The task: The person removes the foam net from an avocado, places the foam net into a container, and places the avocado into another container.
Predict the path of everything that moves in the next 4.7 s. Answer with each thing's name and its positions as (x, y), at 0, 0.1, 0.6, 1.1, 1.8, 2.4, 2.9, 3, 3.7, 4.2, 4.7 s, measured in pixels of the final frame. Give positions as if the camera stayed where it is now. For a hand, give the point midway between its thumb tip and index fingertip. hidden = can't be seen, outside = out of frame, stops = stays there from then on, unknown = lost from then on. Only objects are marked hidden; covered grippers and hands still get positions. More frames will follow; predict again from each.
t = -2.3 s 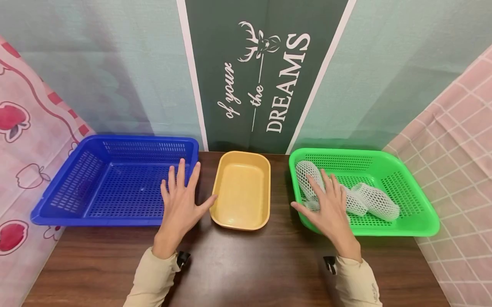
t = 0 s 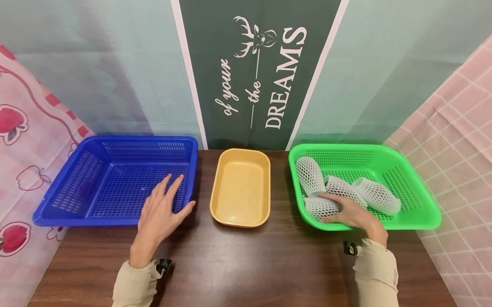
white foam net sleeve: (323, 207) (322, 206) (321, 205) (323, 203) (325, 197) (323, 198) (320, 202) (318, 203) (313, 209) (311, 218) (301, 228)
dark green avocado: (325, 207) (324, 207) (324, 207) (325, 204) (329, 198) (327, 199) (323, 202) (322, 203) (317, 210) (314, 218) (305, 228)
right hand: (324, 209) (323, 209) (324, 209) (326, 205) (331, 197) (328, 199) (324, 203) (323, 204) (318, 210) (316, 219) (305, 229)

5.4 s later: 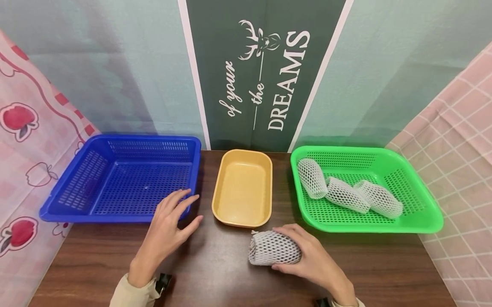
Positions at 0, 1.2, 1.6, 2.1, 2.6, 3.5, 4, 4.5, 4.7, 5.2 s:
white foam net sleeve: (274, 249) (257, 259) (259, 258) (263, 259) (264, 259) (268, 258) stops
dark green avocado: (278, 250) (260, 259) (261, 258) (264, 259) (265, 259) (266, 258) (265, 258) (264, 257) stops
left hand: (203, 208) (221, 230) (227, 235) (233, 242) (237, 251) (248, 255) (254, 257) (256, 257) (256, 257) (253, 253)
right hand: (278, 251) (261, 262) (264, 261) (274, 263) (274, 262) (277, 262) stops

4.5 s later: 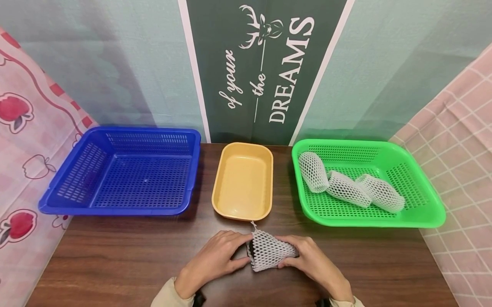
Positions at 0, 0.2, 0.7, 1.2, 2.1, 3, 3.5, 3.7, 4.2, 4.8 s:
white foam net sleeve: (271, 251) (271, 251) (270, 251) (269, 252) (270, 250) (274, 223) (272, 203) (268, 196) (260, 185) (258, 168)
dark green avocado: (264, 251) (263, 251) (260, 251) (255, 250) (249, 249) (222, 216) (205, 200) (195, 193) (176, 183) (171, 183)
left hand: (256, 251) (256, 251) (253, 247) (257, 251) (255, 253) (222, 221) (205, 204) (196, 198) (176, 189) (171, 188)
right hand: (281, 254) (281, 254) (281, 254) (280, 255) (284, 254) (292, 232) (286, 210) (281, 203) (274, 189) (275, 172)

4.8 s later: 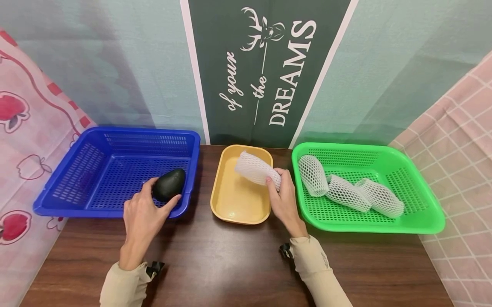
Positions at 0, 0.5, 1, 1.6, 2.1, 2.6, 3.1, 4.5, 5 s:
white foam net sleeve: (258, 171) (250, 160) (246, 172) (245, 165) (247, 164) (246, 171) (242, 184) stops
dark green avocado: (169, 185) (171, 189) (171, 192) stops
right hand: (275, 175) (267, 169) (262, 170) (266, 166) (266, 165) (272, 173) (288, 179) (340, 187) (345, 190)

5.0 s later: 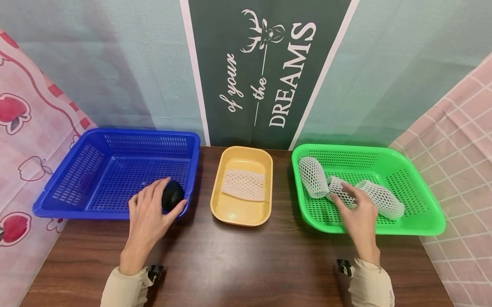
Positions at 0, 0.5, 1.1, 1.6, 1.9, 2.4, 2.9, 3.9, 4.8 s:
right hand: (346, 190) (354, 191) (358, 186) (355, 186) (350, 190) (348, 194) (346, 196) (343, 196) (351, 194)

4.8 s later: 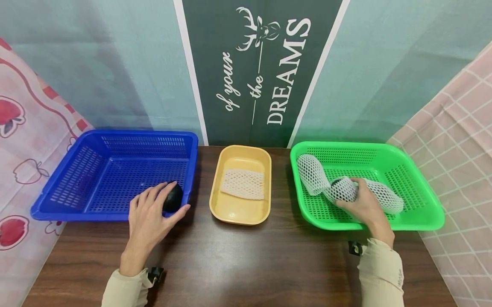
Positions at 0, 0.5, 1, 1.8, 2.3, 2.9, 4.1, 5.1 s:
avocado in white foam net: (343, 190) (348, 189) (352, 188) (349, 188) (339, 191) (331, 194) (316, 201) (304, 210)
right hand: (350, 190) (357, 190) (360, 188) (356, 188) (346, 191) (338, 194) (324, 200) (310, 211)

